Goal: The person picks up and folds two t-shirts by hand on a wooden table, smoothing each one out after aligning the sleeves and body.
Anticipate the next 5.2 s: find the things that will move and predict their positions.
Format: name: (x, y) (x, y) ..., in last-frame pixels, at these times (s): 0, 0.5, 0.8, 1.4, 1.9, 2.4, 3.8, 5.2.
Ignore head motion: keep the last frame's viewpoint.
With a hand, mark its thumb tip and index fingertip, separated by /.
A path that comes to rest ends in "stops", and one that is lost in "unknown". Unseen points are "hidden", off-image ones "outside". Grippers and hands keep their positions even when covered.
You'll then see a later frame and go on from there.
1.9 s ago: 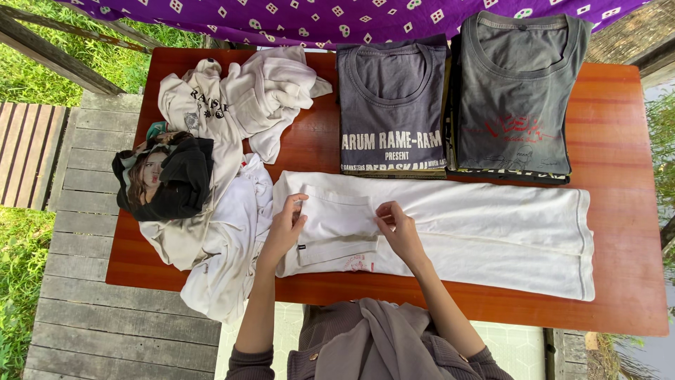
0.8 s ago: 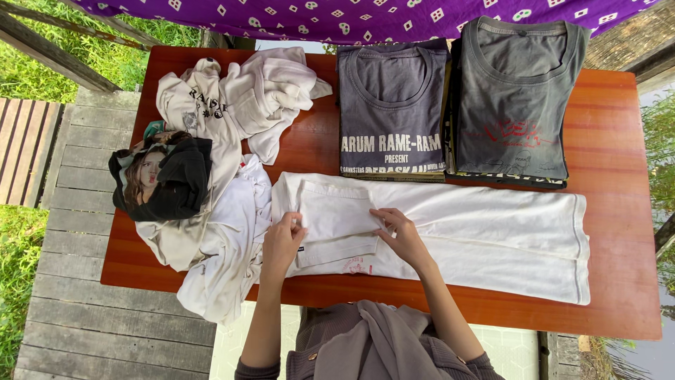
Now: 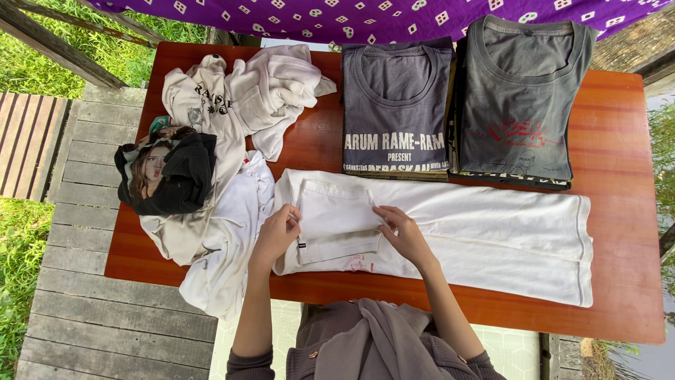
white t-shirt with small red print: (433, 233) (432, 234) (422, 233) (420, 234) (420, 234) (415, 234) (411, 234) (418, 227)
left hand: (297, 223)/(295, 212) (296, 184)/(293, 166) (363, 218)/(357, 193) (374, 234)/(379, 222) (381, 239)/(386, 230) (384, 237)/(384, 234) (384, 236)/(382, 235) (320, 191)/(303, 171)
right hand: (378, 229)/(373, 207) (375, 231)/(372, 211) (413, 234)/(410, 219) (435, 240)/(439, 231) (447, 243)/(448, 230) (520, 246)/(540, 249) (562, 244)/(567, 249) (525, 210)/(544, 198)

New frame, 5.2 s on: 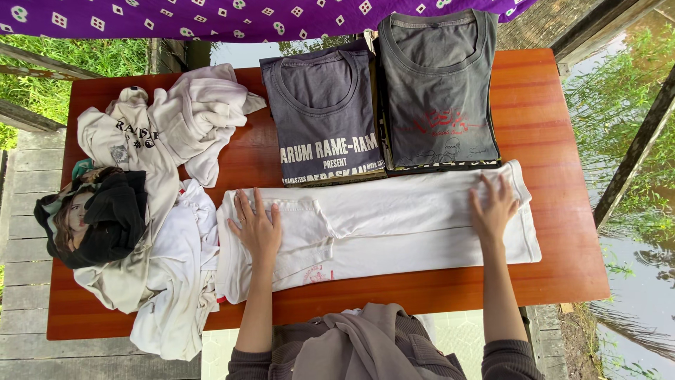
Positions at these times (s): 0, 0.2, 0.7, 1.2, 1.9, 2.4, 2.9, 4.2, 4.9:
left hand: (275, 206)/(255, 189) (274, 205)/(254, 188) (274, 204)/(255, 187) (319, 214)/(303, 192) (343, 225)/(334, 201) (313, 223)/(310, 209) (267, 249)/(262, 240) (234, 189)/(221, 176) (236, 279)/(224, 275)
right hand: (474, 191)/(490, 176) (521, 201)/(536, 198) (521, 204)/(533, 197) (458, 197)/(482, 177) (491, 197)/(513, 178) (474, 183)/(500, 166) (372, 237)/(373, 230) (322, 255)/(321, 234) (322, 253)/(323, 233)

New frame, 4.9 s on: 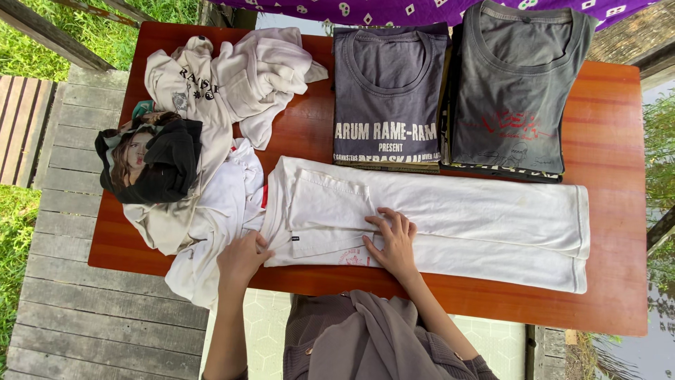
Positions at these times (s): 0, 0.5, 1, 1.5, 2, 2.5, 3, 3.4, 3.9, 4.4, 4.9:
white t-shirt with small red print: (425, 224) (420, 223) (413, 225) (410, 222) (411, 222) (392, 221) (389, 221) (386, 222) (388, 223) (383, 222) (392, 223)
left hand: (274, 249)/(263, 242) (357, 202)/(341, 176) unknown
right hand: (364, 239)/(369, 220) (387, 228)/(402, 200) (491, 209)/(509, 186) (570, 233)/(587, 238) (561, 239)/(566, 242) (507, 232)/(524, 213) (520, 219)/(524, 211) (515, 195)/(527, 193) (512, 219)/(533, 221) (519, 221)/(520, 207) (529, 207)/(529, 194)

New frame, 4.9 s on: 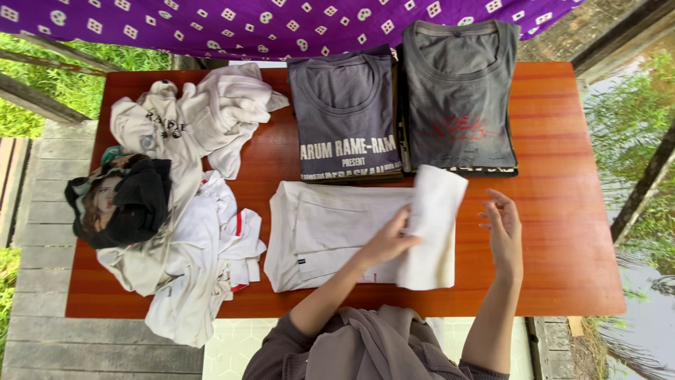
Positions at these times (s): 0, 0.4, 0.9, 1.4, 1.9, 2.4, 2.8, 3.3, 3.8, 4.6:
white t-shirt with small red print: (364, 234) (332, 235) (327, 233) (327, 233) (332, 233) (328, 234) (318, 235) (318, 236) (319, 233) (308, 217)
left hand: (420, 240)/(417, 202) (286, 242)/(278, 220) (292, 250)/(270, 241) (289, 256)/(289, 246) (285, 257)/(276, 249) (276, 263)/(265, 240) (290, 226)/(277, 203) (270, 213)/(277, 198) (254, 216)/(278, 200) (239, 230)/(238, 212)
right hand: (489, 203)/(488, 191) (369, 208)/(367, 192) (285, 192)/(288, 183) (281, 186)/(291, 187) (274, 186)/(291, 189) (276, 189)/(267, 183) (285, 221)/(284, 193) (279, 273)/(277, 255) (287, 264)/(276, 257) (387, 187)/(375, 179)

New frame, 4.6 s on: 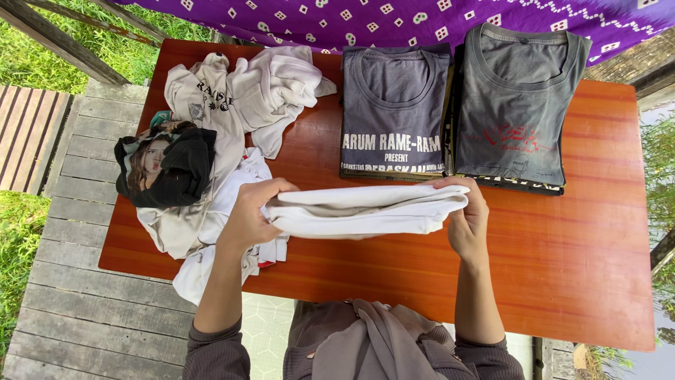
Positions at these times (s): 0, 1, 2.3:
white t-shirt with small red print: (366, 211) (331, 217) (331, 218)
left hand: (295, 215)/(297, 196) (303, 263)/(296, 265) (303, 272)/(310, 269)
right hand: (452, 193)/(439, 183) (379, 244)/(387, 241) (385, 248)/(378, 254)

